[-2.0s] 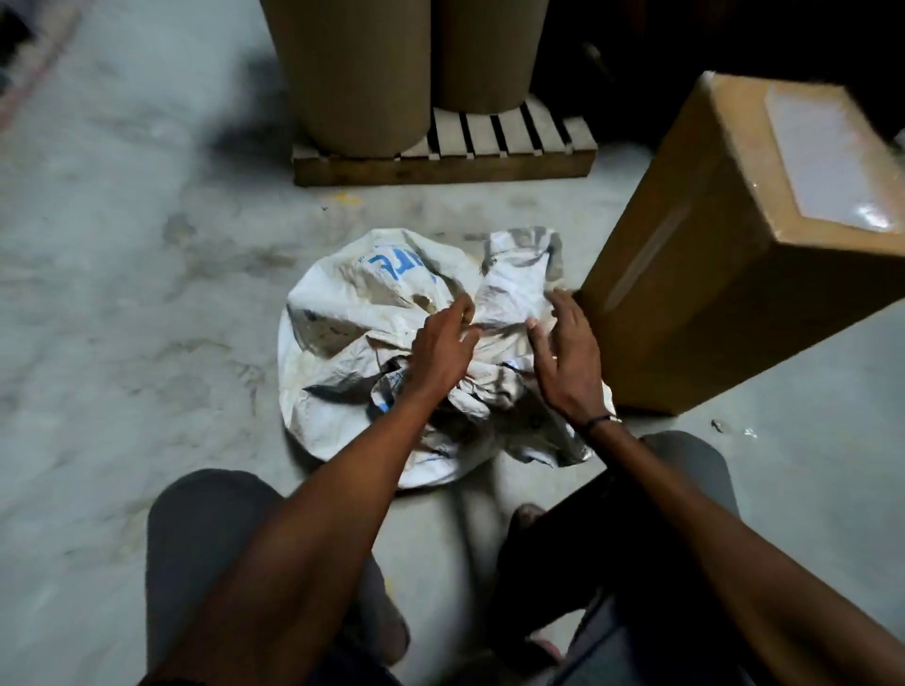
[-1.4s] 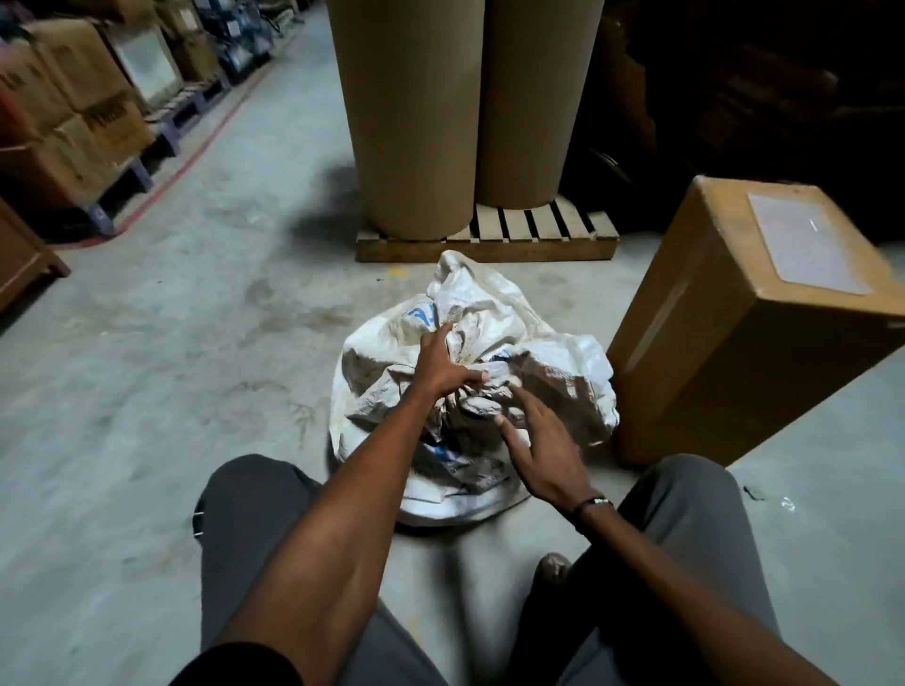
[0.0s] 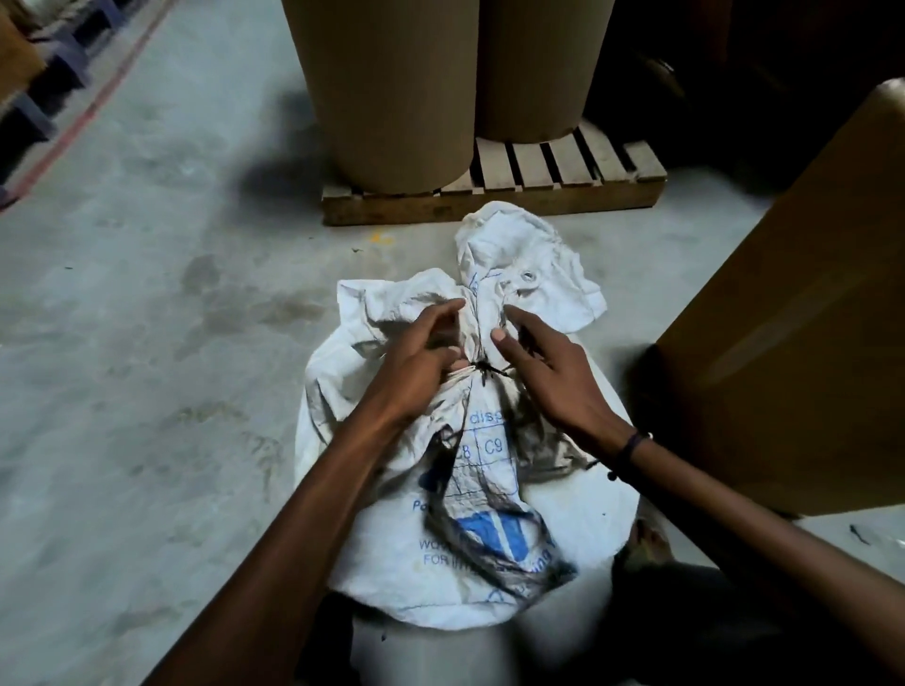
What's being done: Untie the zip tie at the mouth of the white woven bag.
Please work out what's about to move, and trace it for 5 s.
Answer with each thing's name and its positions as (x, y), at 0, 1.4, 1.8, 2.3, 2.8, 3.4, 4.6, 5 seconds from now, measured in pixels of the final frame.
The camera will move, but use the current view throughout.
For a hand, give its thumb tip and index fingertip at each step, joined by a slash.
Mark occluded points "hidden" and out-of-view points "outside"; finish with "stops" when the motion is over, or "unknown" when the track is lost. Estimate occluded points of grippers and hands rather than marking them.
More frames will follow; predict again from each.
black zip tie: (484, 366) (464, 368) (461, 376) (463, 383) (471, 392) (466, 401) (463, 404) (462, 390)
left hand: (448, 359)/(468, 307) (456, 384)/(448, 369) (445, 383)/(446, 381) (457, 389)/(454, 395) (465, 397)/(473, 403) (474, 408)/(466, 413) (454, 394)/(461, 387) (449, 385)/(465, 377)
right hand: (496, 332)/(501, 310) (499, 366)/(483, 334) (498, 372)/(477, 341) (495, 374)/(482, 342) (479, 403)/(486, 394) (480, 414)/(485, 413) (465, 409)/(470, 406) (469, 401)/(472, 395)

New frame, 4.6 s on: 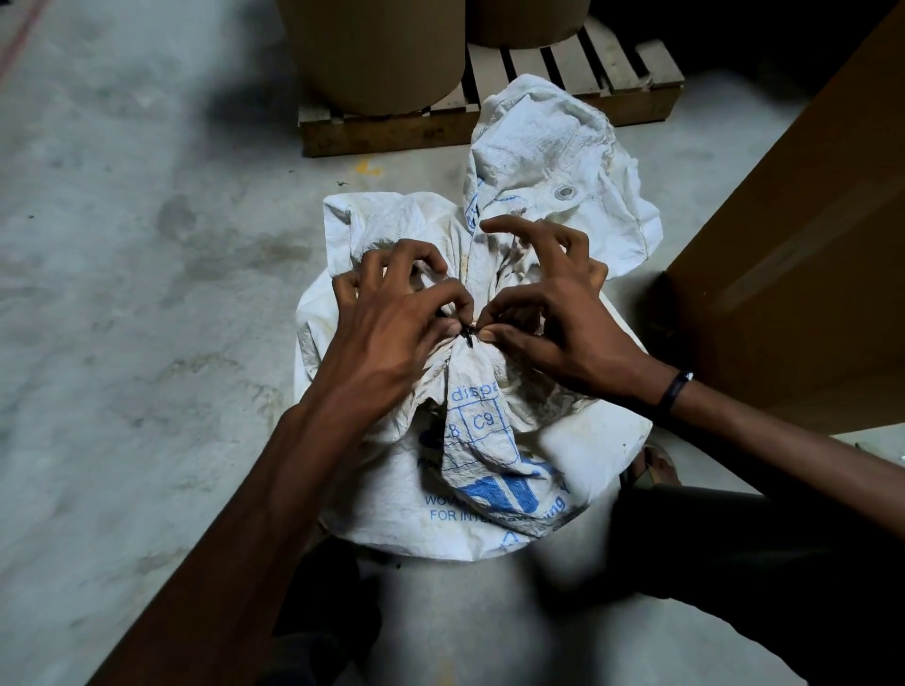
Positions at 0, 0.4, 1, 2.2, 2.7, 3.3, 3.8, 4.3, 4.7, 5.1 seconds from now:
white woven bag: (474, 368) (474, 358) (477, 357) (471, 358) (477, 356) (483, 358) (492, 358) (494, 362) (498, 363) (505, 358)
black zip tie: (470, 332) (468, 316) (474, 305) (464, 302) (473, 294) (493, 298) (512, 300) (513, 309) (523, 317) (516, 313)
left hand: (459, 321)/(467, 313) (453, 312)/(471, 301) (461, 313)/(466, 295) (454, 289)/(449, 289) (463, 280)/(457, 287) (471, 306)/(484, 302) (503, 301)/(505, 292) (504, 319)/(500, 299) (500, 319)/(497, 310) (505, 317)/(493, 307)
right hand: (473, 337)/(478, 333) (477, 328)/(479, 322) (486, 312)/(488, 309) (469, 308)/(470, 280) (476, 297)/(479, 290) (511, 291)/(511, 292) (519, 293)/(525, 290) (513, 299)/(519, 297) (536, 313)/(544, 310) (531, 316)/(532, 303)

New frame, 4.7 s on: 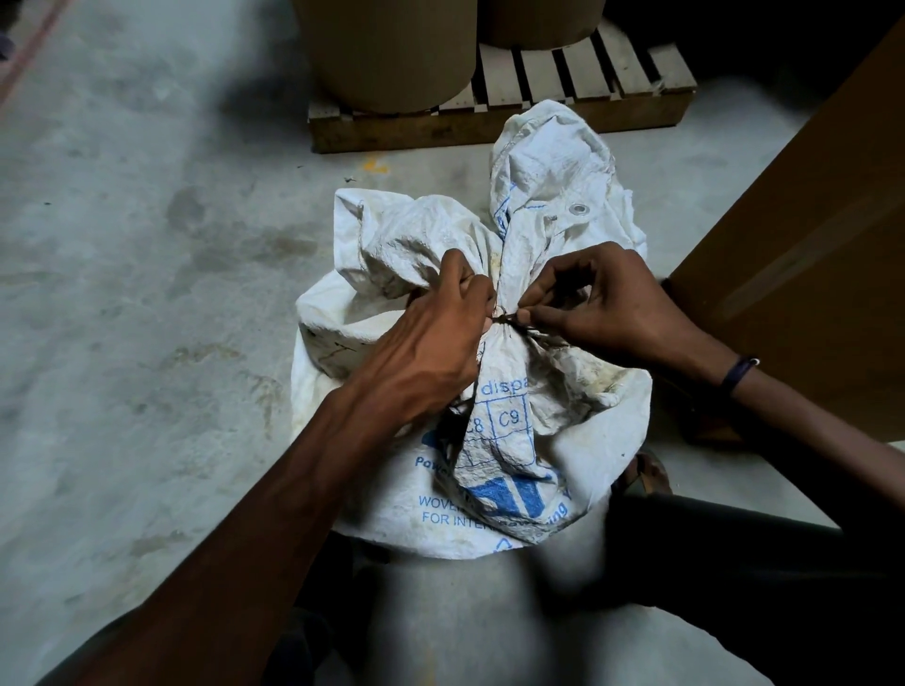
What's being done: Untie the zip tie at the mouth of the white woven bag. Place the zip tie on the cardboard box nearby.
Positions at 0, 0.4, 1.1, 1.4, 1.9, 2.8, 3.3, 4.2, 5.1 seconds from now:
white woven bag: (478, 362) (480, 359) (475, 359) (472, 344) (470, 348) (471, 355) (469, 373) (490, 326) (490, 326)
black zip tie: (505, 318) (494, 314) (485, 306) (471, 279) (510, 279) (564, 264) (594, 338) outside outside
left hand: (482, 320)/(480, 310) (485, 317)/(476, 307) (484, 305)/(474, 295) (459, 286)/(446, 275) (420, 253)/(417, 272) (486, 307)/(447, 288) (563, 441)/(537, 378) outside outside
right hand: (518, 315)/(527, 312) (509, 317)/(512, 304) (502, 299)/(508, 297) (502, 285)/(509, 282) (521, 272)/(524, 273) (625, 242)/(620, 244) (882, 349)/(851, 340) outside outside

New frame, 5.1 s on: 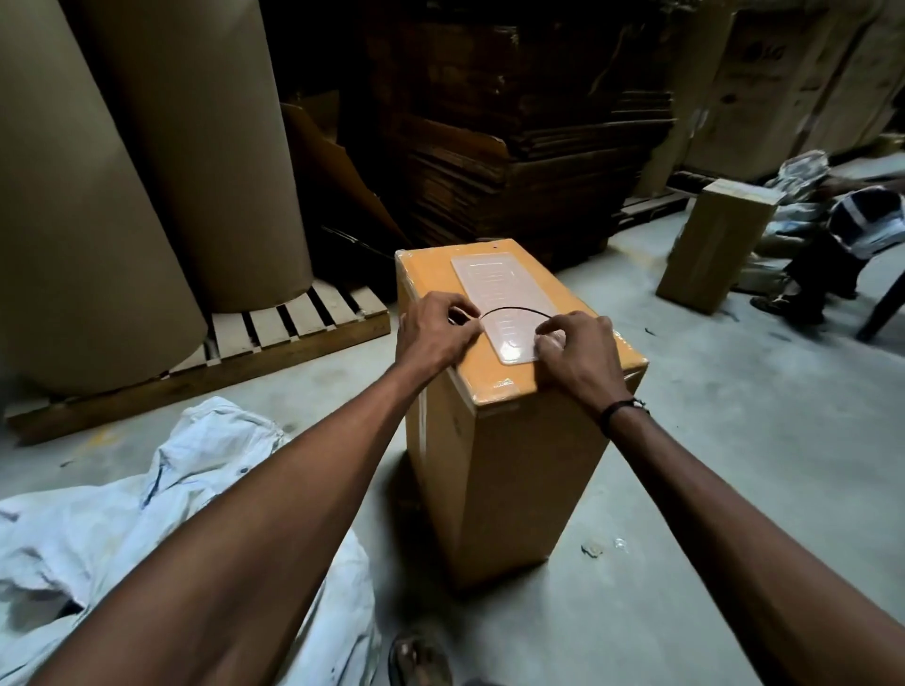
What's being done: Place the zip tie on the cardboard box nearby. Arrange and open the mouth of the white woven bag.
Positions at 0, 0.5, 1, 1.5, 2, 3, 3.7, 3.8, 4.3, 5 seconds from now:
white woven bag: (184, 559) (184, 559) (184, 559) (184, 559) (184, 559) (135, 677) outside outside outside outside
black zip tie: (515, 308) (498, 314) (505, 288) (499, 286) (506, 287) stops
left hand: (486, 320)/(478, 312) (416, 307)/(415, 311) (437, 303)/(439, 293) (347, 359)/(351, 352) (11, 659)/(11, 649) (20, 628)/outside outside outside outside outside
right hand: (545, 339)/(541, 331) (530, 318)/(533, 310) (540, 320)/(545, 314) (513, 302)/(521, 292) (218, 562)/(243, 533) (135, 582)/(183, 523) outside outside outside outside

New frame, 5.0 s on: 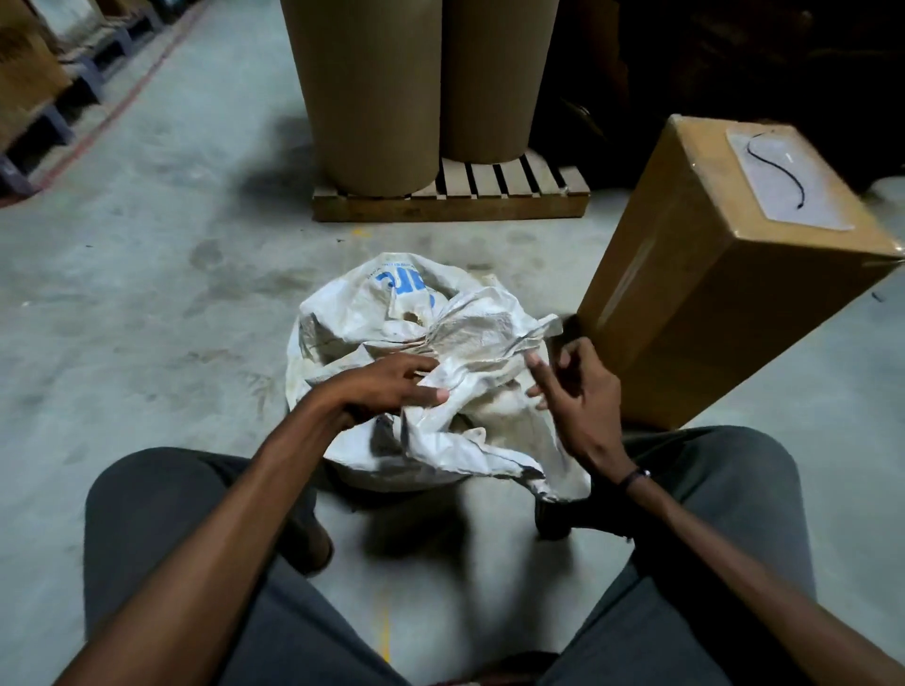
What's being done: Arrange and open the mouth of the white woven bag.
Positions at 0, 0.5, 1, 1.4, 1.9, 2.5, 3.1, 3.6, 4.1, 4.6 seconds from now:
white woven bag: (436, 376) (433, 388) (431, 393) (422, 362) (428, 373) (417, 338) (400, 342) (398, 358) (402, 369) (403, 372)
left hand: (453, 395)/(449, 375) (463, 376)/(456, 364) (406, 358)/(392, 365) (434, 339)/(399, 316) (359, 353)/(365, 336) (309, 306)/(321, 272) (320, 275)/(319, 296) (298, 275)/(286, 273) (381, 304)/(353, 295) (336, 271)/(339, 272)
right hand: (523, 360)/(557, 371) (464, 326)/(466, 313) (469, 340)/(499, 333) (410, 295)/(449, 281) (477, 309)/(504, 313) (409, 274)/(440, 259) (415, 270)/(459, 291) (431, 251)/(444, 244) (409, 264)/(414, 271) (432, 242)/(440, 266)

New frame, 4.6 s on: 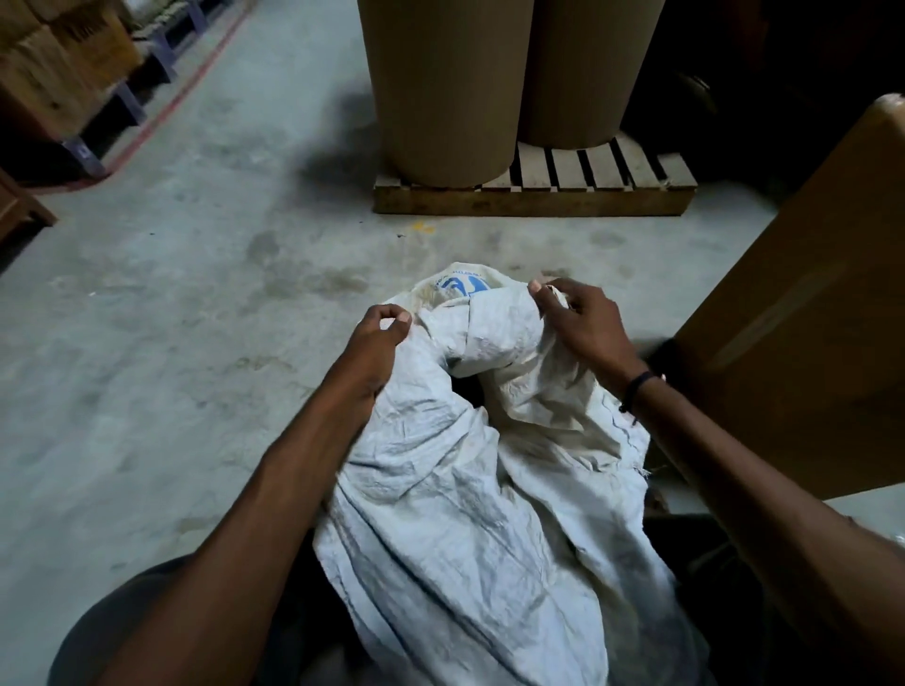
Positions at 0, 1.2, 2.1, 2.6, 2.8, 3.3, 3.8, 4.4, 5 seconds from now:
white woven bag: (488, 467) (487, 461) (488, 495) (479, 433) (475, 446) (485, 424) (491, 436) (495, 422) (489, 442)
left hand: (405, 315)/(408, 316) (461, 470)/(465, 404) (442, 413)/(437, 402) (350, 417)/(356, 412) (442, 405)/(424, 396) (562, 438)/(532, 430) (580, 420)/(549, 413) (501, 473)/(452, 384) (495, 463)/(495, 424)
right hand: (534, 282)/(539, 311) (502, 307)/(517, 258) (578, 466)/(617, 430) (650, 318)/(625, 313) (610, 331)/(589, 335) (608, 333)/(644, 343) (601, 398)/(626, 395) (652, 402)/(623, 383) (585, 448)/(635, 345)

